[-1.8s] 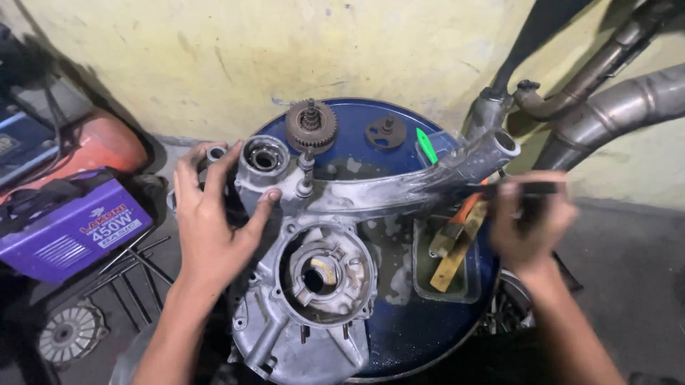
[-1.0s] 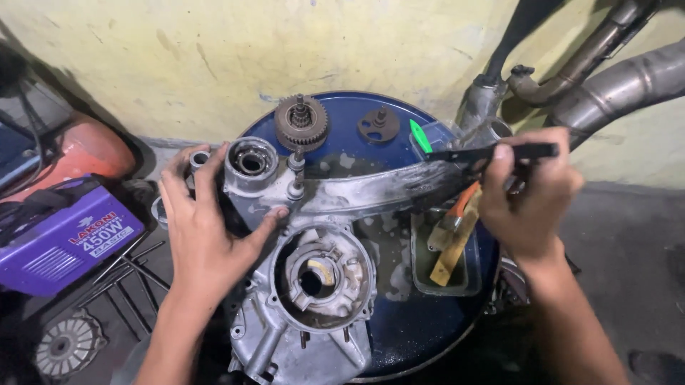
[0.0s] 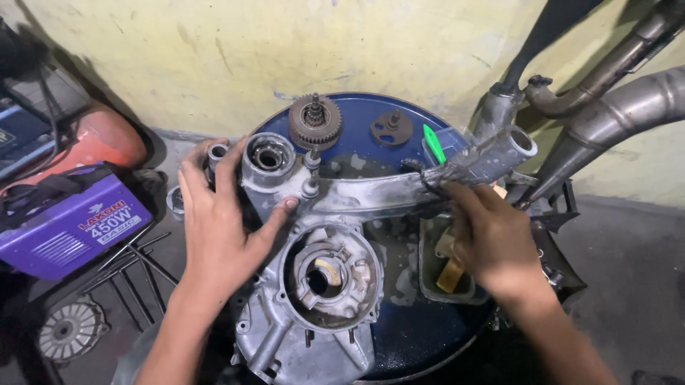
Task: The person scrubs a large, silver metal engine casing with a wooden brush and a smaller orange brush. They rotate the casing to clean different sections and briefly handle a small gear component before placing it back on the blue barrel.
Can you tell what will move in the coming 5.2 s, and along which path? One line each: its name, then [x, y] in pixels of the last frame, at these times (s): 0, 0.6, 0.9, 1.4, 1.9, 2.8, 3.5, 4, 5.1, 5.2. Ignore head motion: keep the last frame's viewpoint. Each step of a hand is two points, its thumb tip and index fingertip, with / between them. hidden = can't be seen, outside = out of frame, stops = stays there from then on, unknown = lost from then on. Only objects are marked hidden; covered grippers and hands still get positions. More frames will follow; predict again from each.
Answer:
small black scrub brush: [437, 189] [436, 190] [412, 195] [414, 193] [446, 187] [395, 196] [385, 199] [517, 204] [376, 201] [376, 200]
right hand: [458, 212]/[447, 185] [445, 209]/[432, 184] [436, 224]/[418, 194] [434, 221]/[420, 193] [456, 228]/[441, 186] [415, 211]/[406, 194] [398, 209]/[388, 208] [526, 235]/[515, 211] [393, 223]/[388, 202] [396, 219]/[387, 204]

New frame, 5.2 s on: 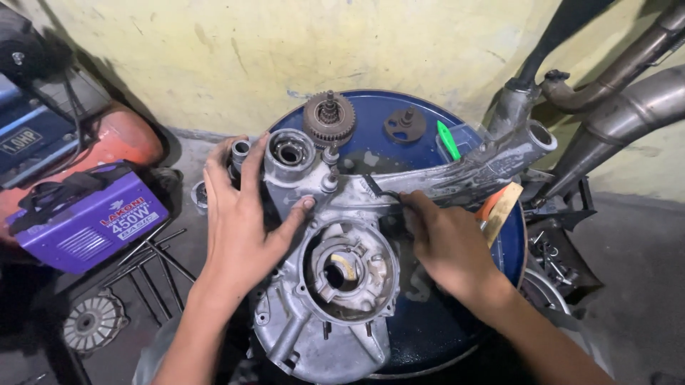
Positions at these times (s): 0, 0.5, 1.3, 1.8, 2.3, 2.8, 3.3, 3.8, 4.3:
small black scrub brush: [392, 196] [389, 194] [415, 180] [549, 178] [472, 198] [412, 193] [397, 188] [434, 178] [518, 173]
right hand: [411, 214]/[402, 200] [409, 210]/[392, 190] [434, 187]/[417, 186] [572, 217]/[558, 189] [498, 238]/[489, 205] [425, 200]/[415, 187] [414, 190]/[404, 186] [460, 186]/[442, 176] [536, 228]/[528, 188]

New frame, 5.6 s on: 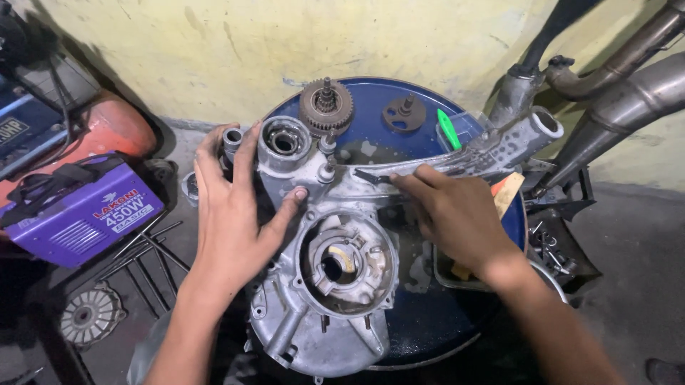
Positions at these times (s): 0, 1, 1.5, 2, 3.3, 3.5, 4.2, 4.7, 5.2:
small black scrub brush: [385, 180] [539, 166] [451, 185] [392, 179] [433, 179] [397, 176] [389, 180] [525, 149] [512, 172]
right hand: [425, 208]/[394, 177] [554, 204]/[547, 182] [468, 206]/[462, 183] [404, 183]/[395, 183] [452, 195]/[444, 175] [418, 187]/[406, 174] [407, 189]/[393, 176] [539, 184]/[536, 153] [533, 224]/[521, 180]

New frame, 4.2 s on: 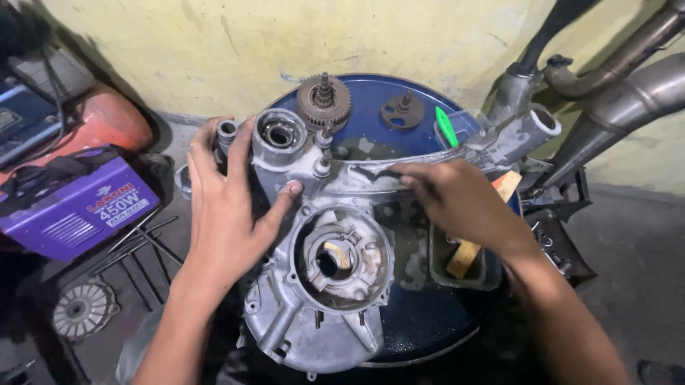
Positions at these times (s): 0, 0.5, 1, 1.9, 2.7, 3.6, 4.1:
small black scrub brush: [385, 174] [525, 140] [515, 165] [551, 200] [493, 242] [488, 265] [488, 265]
left hand: [293, 183]/[253, 121] [293, 183]/[254, 119] [293, 185]/[253, 120] [294, 185]/[253, 119] [296, 186]/[255, 118] [310, 170]/[274, 102] [362, 324]/[279, 261]
right hand: [404, 184]/[390, 171] [537, 179]/[534, 147] [531, 220]/[519, 174] [554, 219]/[538, 196] [510, 253]/[477, 242] [515, 188]/[534, 137] [518, 175]/[536, 135]

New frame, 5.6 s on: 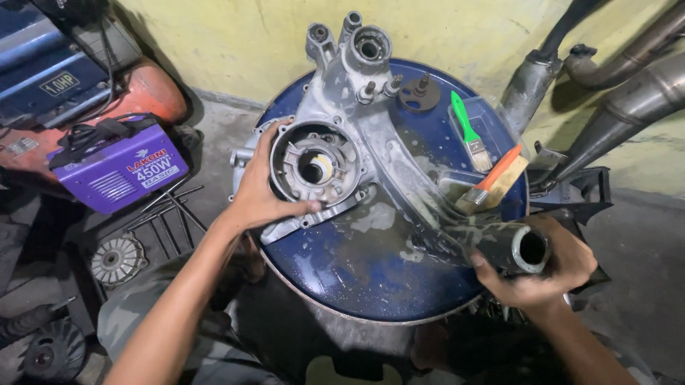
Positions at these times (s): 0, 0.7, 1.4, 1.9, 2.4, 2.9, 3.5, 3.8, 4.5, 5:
silver metal engine casing: [369, 130] [375, 130] [390, 143] [396, 158] [398, 160] [393, 155] [391, 164] [385, 171] [380, 187] [377, 186]
left hand: [318, 205]/[286, 120] [301, 169]/[294, 110] [318, 139]/[315, 107] [310, 118]/[316, 120] [331, 363]/[356, 307] [383, 340]/[340, 288] [320, 334]/[294, 289] [275, 308]/[252, 272] [239, 228]/[229, 204] [255, 236]/[221, 207]
right hand: [476, 252]/[518, 220] [443, 267]/[489, 236] [412, 315]/[459, 280] [362, 348]/[403, 312] [378, 339]/[381, 314] [436, 198]/[461, 190] [479, 122]/[474, 95] [487, 138]/[476, 123] [494, 150]/[486, 135] [511, 206]/[505, 197]

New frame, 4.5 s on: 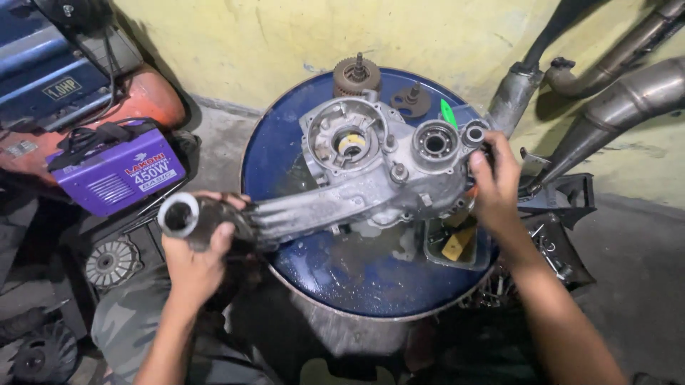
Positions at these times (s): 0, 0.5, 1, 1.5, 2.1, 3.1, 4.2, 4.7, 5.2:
orange-handled paintbrush: [471, 194] [471, 194] [480, 184] [478, 183] [499, 187] [532, 187] [474, 64] [442, 217] [527, 191]
left hand: [237, 220]/[227, 199] [252, 231]/[220, 203] [140, 217]/[200, 194] [189, 243]/[204, 191] [196, 240]/[192, 207] [220, 241]/[220, 200] [223, 218]/[215, 202] stops
right hand: [475, 149]/[468, 136] [494, 204]/[488, 195] [480, 176]/[499, 153] [496, 149]/[508, 134] [547, 167]/[513, 173] [590, 183]/[605, 189] [467, 94]/[485, 74] [451, 284]/[436, 258] [538, 208]/[552, 207]

